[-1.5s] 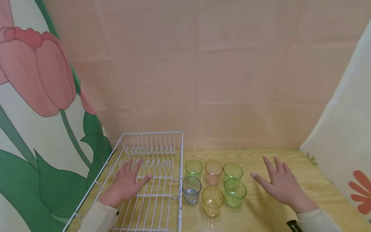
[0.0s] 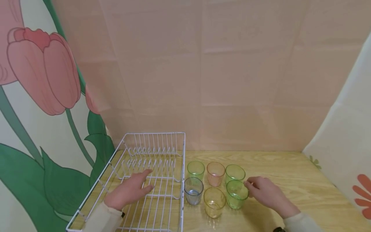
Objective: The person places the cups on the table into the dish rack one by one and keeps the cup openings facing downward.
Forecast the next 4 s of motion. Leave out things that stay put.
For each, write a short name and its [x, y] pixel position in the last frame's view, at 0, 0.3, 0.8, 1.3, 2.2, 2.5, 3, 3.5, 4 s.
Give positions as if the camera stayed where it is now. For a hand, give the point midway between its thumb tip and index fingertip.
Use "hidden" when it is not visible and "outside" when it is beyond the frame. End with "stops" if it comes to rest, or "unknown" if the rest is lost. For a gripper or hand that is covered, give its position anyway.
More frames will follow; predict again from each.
green transparent cup: [237, 194] [236, 194] [236, 195] [238, 193] [226, 177] [221, 176] [209, 179] [199, 186] [198, 187]
left hand: [163, 178] [164, 179] [165, 180] [163, 175] [181, 176] [185, 176] [193, 177] [200, 179] [202, 181]
right hand: [254, 186] [251, 189] [252, 190] [255, 188] [246, 174] [240, 172] [227, 176] [218, 180] [215, 181]

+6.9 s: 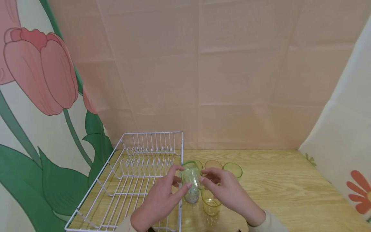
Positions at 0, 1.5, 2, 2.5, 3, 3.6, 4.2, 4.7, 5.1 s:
green transparent cup: [192, 179] [190, 179] [189, 181] [186, 184] [176, 181] [156, 176] [143, 172] [132, 174] [126, 176]
left hand: [197, 177] [195, 176] [196, 177] [197, 179] [187, 177] [164, 170] [150, 168] [139, 172] [132, 170]
right hand: [209, 176] [205, 182] [203, 184] [201, 186] [205, 187] [206, 187] [208, 186] stops

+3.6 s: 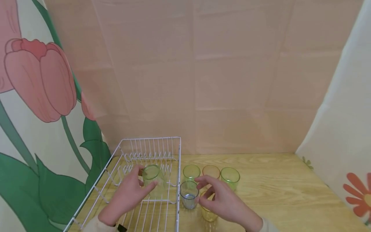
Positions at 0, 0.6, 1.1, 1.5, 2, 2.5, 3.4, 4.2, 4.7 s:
green transparent cup: [154, 180] [141, 177] [130, 178] [124, 181] [122, 185] [121, 185] [121, 183] stops
left hand: [162, 175] [148, 173] [137, 177] [129, 175] [127, 183] [126, 183] [125, 178] [125, 171] [137, 166]
right hand: [204, 191] [206, 190] [208, 191] [208, 191] [207, 193] [207, 193] [206, 195] [216, 185] [223, 180]

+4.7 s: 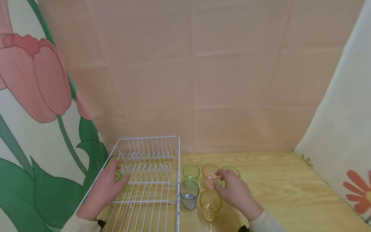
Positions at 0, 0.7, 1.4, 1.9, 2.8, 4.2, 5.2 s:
yellow transparent cup: [210, 206] [210, 206] [209, 205] [209, 205] [207, 195] [197, 198] [198, 196]
left hand: [135, 167] [159, 176] [169, 182] [172, 183] [179, 186] [200, 193] [202, 190]
right hand: [224, 180] [221, 191] [222, 195] [222, 195] [222, 192] [211, 190] [213, 180]

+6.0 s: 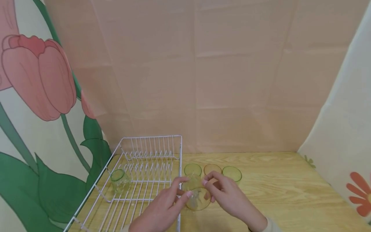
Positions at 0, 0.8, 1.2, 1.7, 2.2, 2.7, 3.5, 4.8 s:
yellow transparent cup: [196, 193] [193, 190] [191, 188] [190, 187] [192, 190] [193, 190] [191, 189] [180, 184]
left hand: [201, 186] [198, 184] [196, 182] [197, 182] [199, 184] [200, 186] [198, 184] [189, 182]
right hand: [212, 182] [210, 186] [207, 186] stops

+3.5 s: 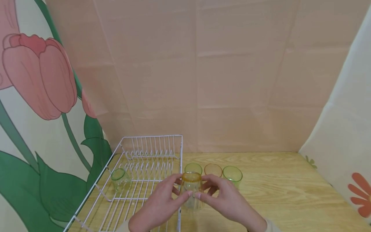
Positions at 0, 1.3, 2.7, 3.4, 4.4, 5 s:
yellow transparent cup: [191, 189] [181, 184] [148, 179] [141, 181] [140, 185] [138, 184]
left hand: [199, 183] [190, 182] [157, 174] [148, 180] [145, 184] [144, 180]

